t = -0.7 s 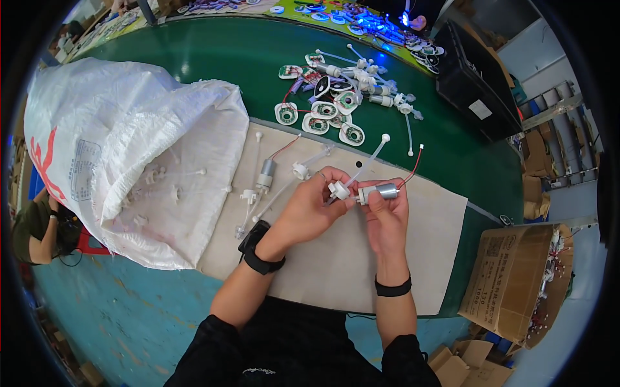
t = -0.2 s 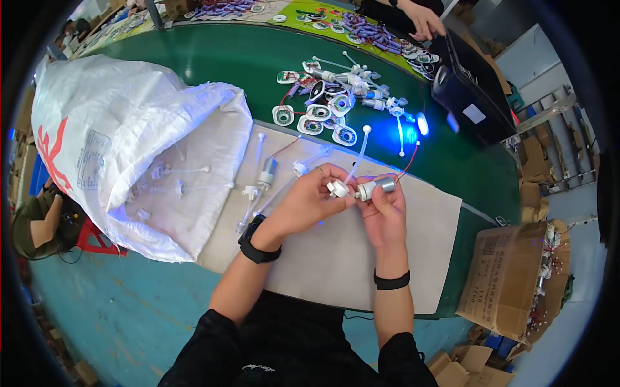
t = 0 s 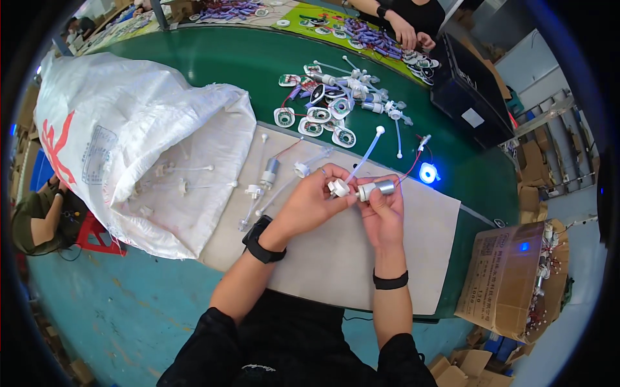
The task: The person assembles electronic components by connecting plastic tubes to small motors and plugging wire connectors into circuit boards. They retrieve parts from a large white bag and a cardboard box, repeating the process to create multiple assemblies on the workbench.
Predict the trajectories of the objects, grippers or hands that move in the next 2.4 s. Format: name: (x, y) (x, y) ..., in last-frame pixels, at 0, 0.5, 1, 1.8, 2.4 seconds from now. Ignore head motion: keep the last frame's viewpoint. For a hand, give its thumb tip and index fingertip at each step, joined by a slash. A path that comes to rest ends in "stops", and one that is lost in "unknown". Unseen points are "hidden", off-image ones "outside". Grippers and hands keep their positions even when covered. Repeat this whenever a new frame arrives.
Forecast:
small silver motor with red wire: (379, 189) (352, 205) (277, 178) (275, 173) (275, 173)
white plastic fitting with clear tubes: (339, 188) (331, 226) (260, 202) (263, 191) (263, 191)
white plastic fitting with clear tubes: (301, 169) (301, 169) (301, 169) (315, 196) (324, 216)
left hand: (354, 200)/(351, 179) (338, 237)/(333, 216) (271, 207)/(263, 189) (297, 220)/(284, 198) (331, 221)/(320, 205)
right hand: (376, 189)/(378, 181) (344, 206)/(347, 200) (274, 188)/(279, 178) (337, 224)/(317, 199) (353, 223)/(360, 208)

